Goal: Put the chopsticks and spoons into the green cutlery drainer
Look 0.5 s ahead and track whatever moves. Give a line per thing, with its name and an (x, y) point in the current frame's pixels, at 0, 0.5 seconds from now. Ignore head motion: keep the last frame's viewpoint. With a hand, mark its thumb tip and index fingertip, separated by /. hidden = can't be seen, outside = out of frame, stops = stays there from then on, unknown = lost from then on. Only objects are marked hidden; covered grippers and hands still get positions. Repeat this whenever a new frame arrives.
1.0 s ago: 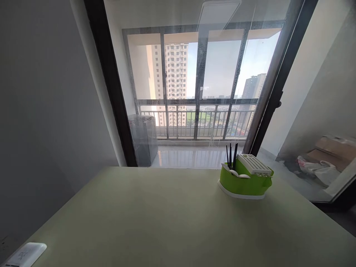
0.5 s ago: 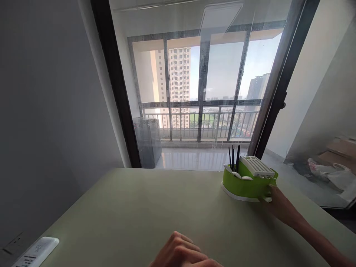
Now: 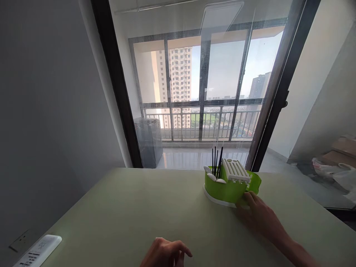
green cutlery drainer: (230, 185) (201, 195)
bundle of black chopsticks: (216, 163) (182, 177)
bunch of white spoons: (213, 177) (178, 193)
right hand: (240, 204)/(241, 199) (209, 218)/(211, 214)

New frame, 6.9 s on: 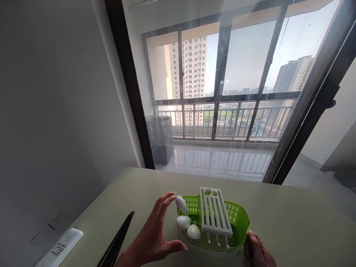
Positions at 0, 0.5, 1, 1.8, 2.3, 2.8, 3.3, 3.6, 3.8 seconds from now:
bunch of white spoons: (186, 221) (189, 226) (192, 230) (176, 211) (139, 244) (137, 251) (140, 255) stops
left hand: (186, 252)/(177, 198) (196, 243)/(197, 213) (194, 227)/(192, 222) (170, 205)/(170, 206) (149, 227)/(137, 237) (149, 231)/(134, 239) (152, 229)/(143, 234) (149, 227)/(144, 229) (149, 222)/(143, 221)

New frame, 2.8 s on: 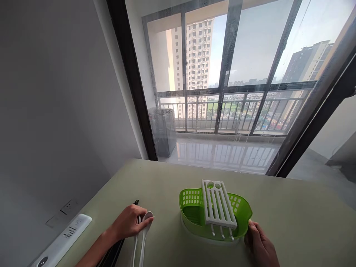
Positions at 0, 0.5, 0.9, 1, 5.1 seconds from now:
left hand: (152, 218)/(139, 225) (155, 216)/(147, 221) (153, 214)/(148, 216) (152, 209)/(147, 209) unknown
right hand: (249, 223)/(246, 233) (249, 222)/(246, 233) (249, 223)/(246, 233) (249, 222)/(246, 233) (248, 222)/(239, 231)

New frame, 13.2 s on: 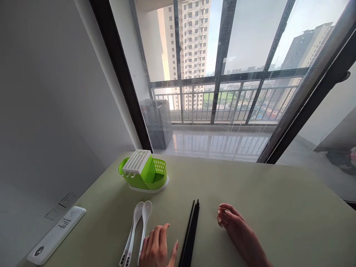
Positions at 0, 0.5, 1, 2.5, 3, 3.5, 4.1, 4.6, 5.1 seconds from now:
green cutlery drainer: (143, 174) (143, 174) (143, 174) (143, 174) (143, 174) (143, 174) (144, 173) (160, 170) (194, 175)
bunch of white spoons: (138, 228) (139, 225) (140, 223) (212, 235) (217, 244) (217, 251) (217, 250) (220, 248) (221, 245)
left hand: (165, 241)/(166, 226) (141, 231)/(130, 220) (138, 228)/(130, 220) unknown
right hand: (228, 211)/(222, 208) (227, 211)/(221, 208) (226, 210)/(221, 208) (210, 223)/(206, 223) (211, 220)/(218, 237) (211, 222)/(217, 238) (209, 221)/(215, 238) (217, 212)/(221, 231) (223, 211)/(223, 226)

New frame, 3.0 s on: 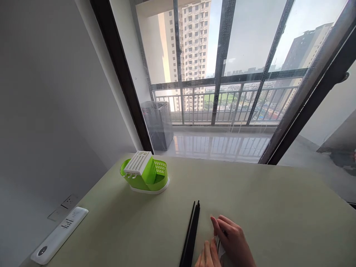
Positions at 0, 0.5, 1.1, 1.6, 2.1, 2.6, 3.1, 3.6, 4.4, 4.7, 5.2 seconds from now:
green cutlery drainer: (144, 174) (144, 174) (145, 174) (161, 171) (194, 176) (212, 183) stops
bunch of white spoons: (217, 245) (218, 252) (218, 251) (221, 250) (222, 246) stops
right hand: (212, 221)/(219, 238) (212, 223)/(218, 239) (210, 222)/(216, 239) (217, 213)/(221, 233) (223, 211)/(223, 227) (235, 209)/(231, 212) (239, 206)/(235, 214) (237, 206)/(234, 214) (235, 207)/(238, 203) (232, 211)/(234, 201) (229, 210)/(232, 202)

